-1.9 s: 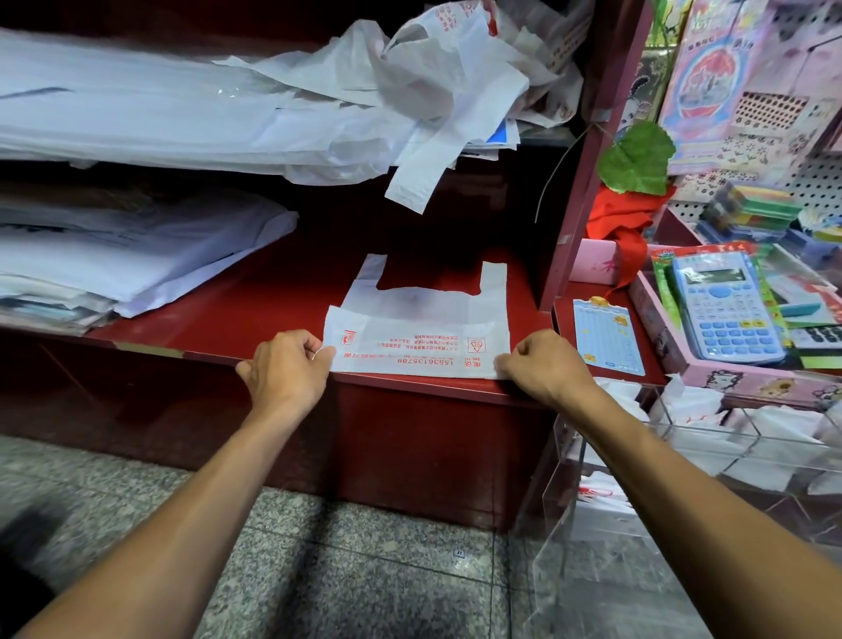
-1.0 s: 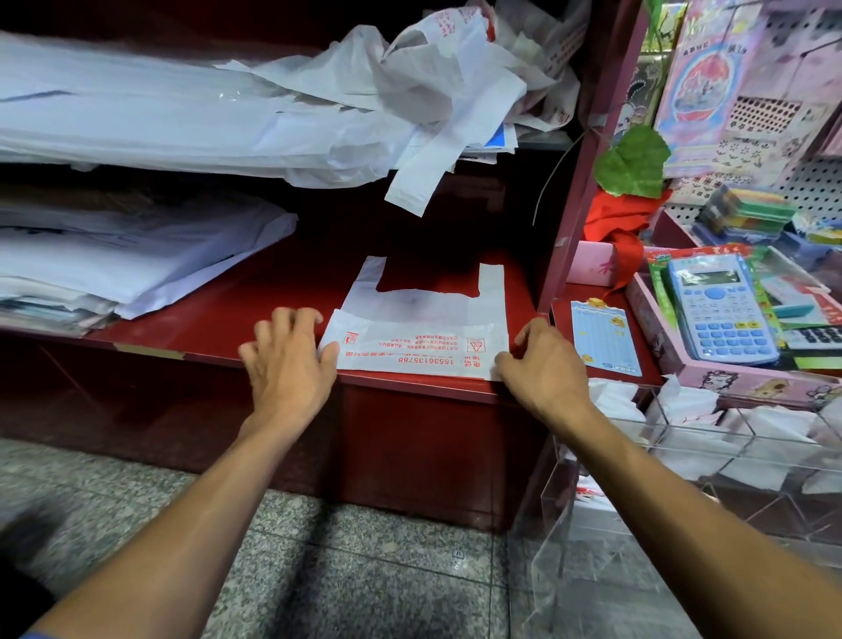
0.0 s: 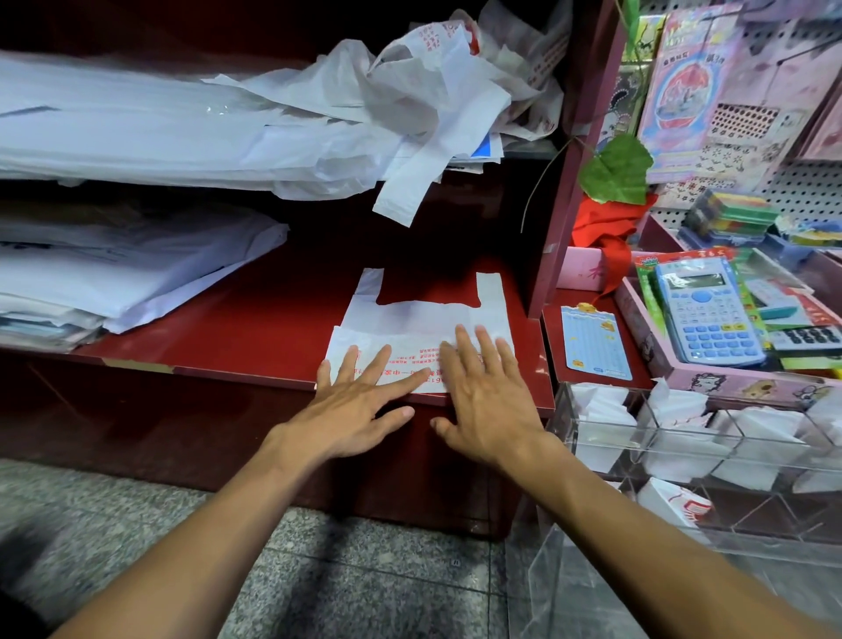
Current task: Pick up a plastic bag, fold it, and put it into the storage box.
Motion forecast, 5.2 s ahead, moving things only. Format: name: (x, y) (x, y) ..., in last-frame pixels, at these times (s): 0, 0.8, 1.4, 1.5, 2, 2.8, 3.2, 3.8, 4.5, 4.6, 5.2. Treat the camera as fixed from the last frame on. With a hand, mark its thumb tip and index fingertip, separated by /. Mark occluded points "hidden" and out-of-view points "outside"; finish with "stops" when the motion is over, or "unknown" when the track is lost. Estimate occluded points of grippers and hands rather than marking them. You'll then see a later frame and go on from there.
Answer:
white plastic bag with red print: (421, 343) (430, 356) (434, 343) (432, 342) (438, 342) (421, 383) (420, 388) (428, 345) (428, 353) (427, 353) (433, 374)
left hand: (412, 409)/(427, 369) (362, 399)/(381, 356) (340, 353)/(345, 362) (339, 348)/(341, 361) (351, 362)/(346, 349) (339, 406)/(351, 369) (321, 399)/(346, 375) (342, 354)/(333, 340) (401, 371)/(386, 331) (398, 383)/(379, 336) (359, 377)/(361, 380)
right hand: (427, 412)/(447, 331) (483, 410)/(480, 350) (517, 361)/(508, 355) (518, 361)/(514, 364) (522, 346)/(532, 370) (498, 429)/(495, 347) (511, 398)/(500, 359) (520, 347)/(529, 369) (440, 371)/(452, 335) (448, 375)/(464, 337) (516, 387)/(516, 387)

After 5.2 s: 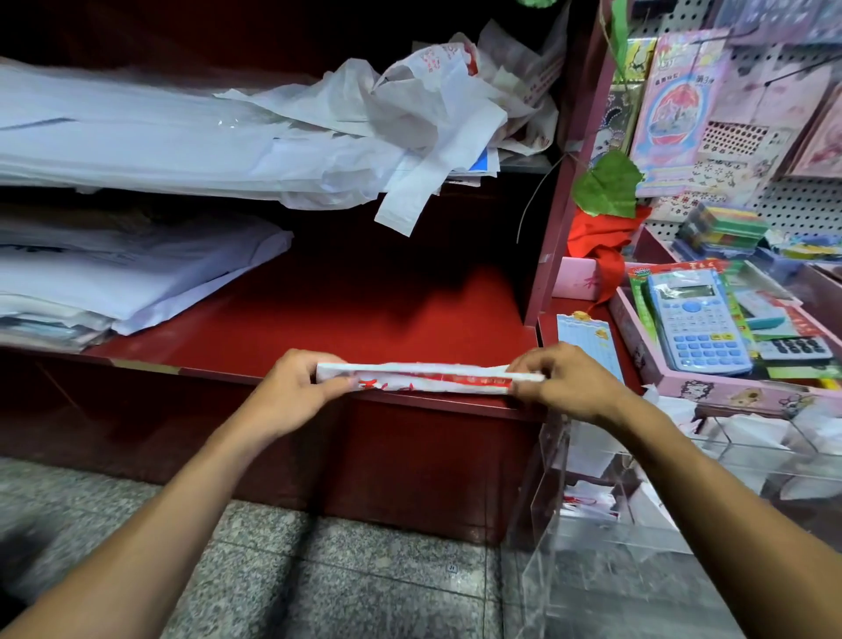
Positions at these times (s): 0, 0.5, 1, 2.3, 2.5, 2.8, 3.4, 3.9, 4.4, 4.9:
white plastic bag with red print: (429, 378) (431, 358) (440, 361) (442, 350) (447, 350) (449, 348) (452, 356) (448, 366) (446, 380) (450, 383)
left hand: (357, 380)/(359, 383) (358, 338)/(366, 364) (400, 399)/(404, 403) (415, 363)/(405, 391) (418, 359)/(406, 387) (442, 370)/(423, 344) (422, 385)/(424, 392) (425, 380)/(422, 348) (444, 406)/(434, 357) (440, 426)/(442, 372)
right hand: (509, 391)/(509, 392) (515, 313)/(532, 311) (455, 407)/(446, 357) (478, 368)/(485, 396) (483, 366)/(487, 377) (484, 370)/(478, 359) (476, 385)/(480, 395) (482, 383)/(481, 352) (482, 414)/(463, 386) (482, 401)/(472, 385)

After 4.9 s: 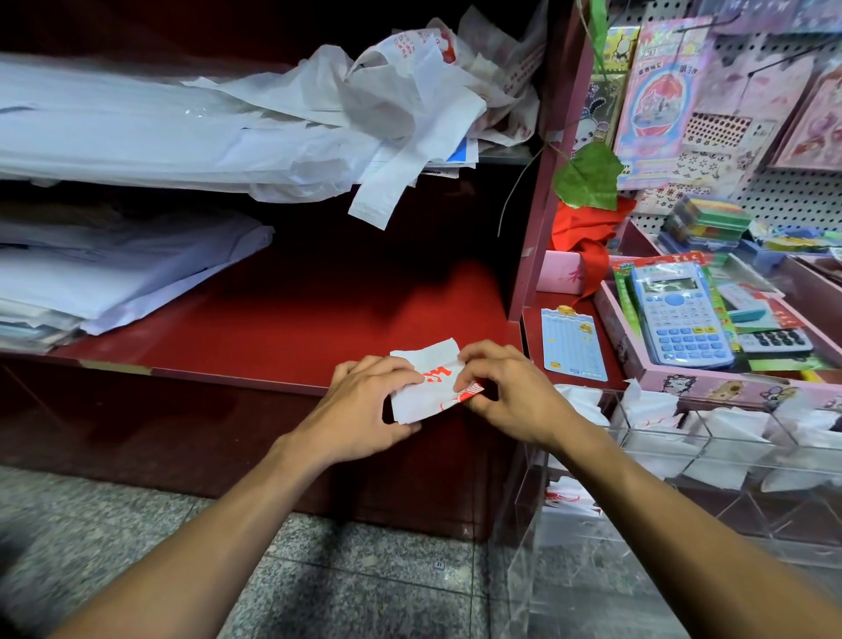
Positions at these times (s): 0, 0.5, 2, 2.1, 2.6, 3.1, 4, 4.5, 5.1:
white plastic bag with red print: (432, 381) (436, 368) (569, 359) (622, 390) (756, 444) (706, 486) (654, 517) (641, 518) (641, 518)
left hand: (421, 424)/(424, 369) (410, 372)/(409, 373) (570, 366)/(579, 353) (618, 384)/(629, 378) (671, 494)/(682, 497) (652, 475)/(654, 490) (658, 452)/(650, 484) (618, 384)/(629, 394) (311, 341)/(318, 317)
right hand: (463, 399)/(453, 382) (454, 372)/(454, 362) (586, 391)/(585, 377) (650, 394)/(655, 374) (791, 432)/(808, 432) (768, 511)/(794, 495) (693, 492)/(666, 470) (647, 405)/(638, 406) (440, 168)/(443, 109)

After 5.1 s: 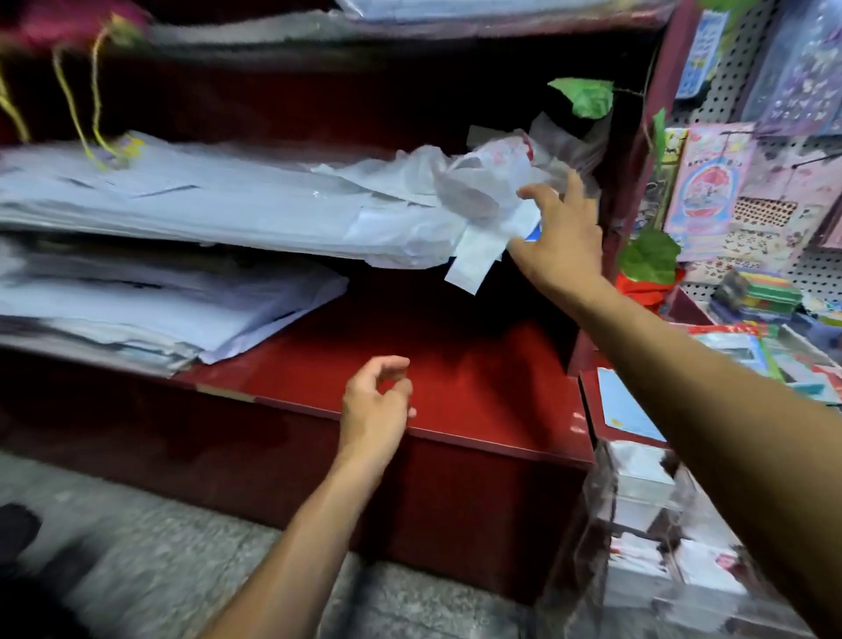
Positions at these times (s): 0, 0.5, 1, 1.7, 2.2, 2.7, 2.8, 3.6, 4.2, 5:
second white plastic bag with red print: (471, 194) (471, 194) (471, 194) (467, 269) (485, 340) (464, 366) (460, 366) (448, 401) (470, 407) (517, 414)
bunch of crumpled white plastic bags: (497, 178) (495, 175) (512, 173) (533, 230) (520, 244) (575, 277) (568, 284) (477, 249) (581, 292) (757, 304)
left hand: (404, 381)/(412, 362) (436, 374)/(450, 357) (461, 367)/(476, 349) (489, 308)/(459, 283) (478, 377)/(487, 373) (428, 390)/(429, 400) (418, 388)/(422, 404) (414, 386)/(422, 400) (462, 384)/(450, 394) (506, 390)/(495, 398)
right hand: (519, 246)/(523, 200) (500, 204)/(495, 207) (497, 239)/(500, 206) (552, 305)/(556, 336) (526, 302)/(540, 250) (608, 329)/(609, 329) (611, 320)/(613, 308) (528, 251)/(502, 222) (628, 329)/(657, 354) (771, 329)/(809, 297)

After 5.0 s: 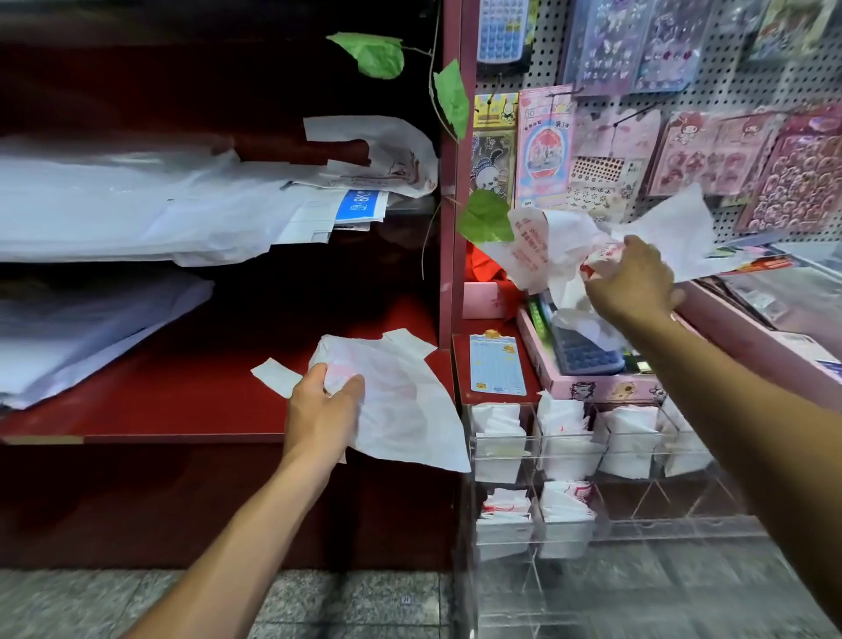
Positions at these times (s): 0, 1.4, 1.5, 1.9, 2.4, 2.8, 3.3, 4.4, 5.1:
second white plastic bag with red print: (388, 399) (350, 397) (344, 396) (340, 392) (333, 376) (331, 378) (335, 401) (341, 413) (341, 380)
bunch of crumpled white plastic bags: (592, 257) (573, 312) stops
left hand: (357, 379)/(351, 389) (311, 375)/(300, 364) (296, 377)/(288, 365) (326, 482)/(291, 374) (246, 398)/(257, 382) (294, 399)/(303, 384) (330, 420)/(320, 433) (331, 427)/(340, 406) (353, 432)/(342, 386)
right hand: (596, 279)/(624, 245) (360, 448)/(377, 415) (362, 473)/(371, 406) (395, 407)/(385, 403) (375, 406)/(401, 425) (342, 449)/(363, 419) (383, 374)/(384, 393) (382, 336)/(387, 317) (402, 447)/(389, 417)

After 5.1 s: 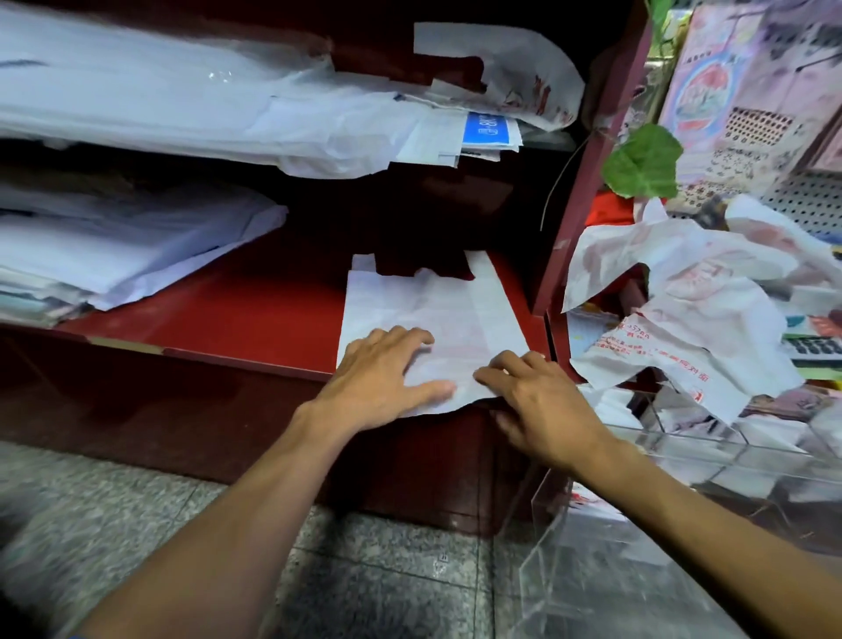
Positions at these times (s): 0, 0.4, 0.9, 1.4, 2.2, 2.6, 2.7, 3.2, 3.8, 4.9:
second white plastic bag with red print: (432, 332) (422, 334) (418, 332) (422, 335) (433, 335) (424, 348) (424, 349) (430, 340) (435, 336) (415, 352)
left hand: (447, 392)/(433, 339) (340, 384)/(361, 364) (339, 356)/(335, 327) (343, 357)/(334, 340) (387, 410)/(387, 344) (343, 388)/(365, 348) (336, 382)/(365, 357) (338, 341)/(353, 346) (341, 356)/(339, 340) (372, 333)/(355, 325)
right hand: (495, 417)/(480, 381) (513, 392)/(499, 361) (507, 353)/(527, 378) (509, 357)/(522, 371) (447, 406)/(456, 343) (475, 413)/(483, 344) (483, 412)/(489, 347) (516, 372)/(506, 371) (523, 336)/(532, 360) (477, 370)/(475, 332)

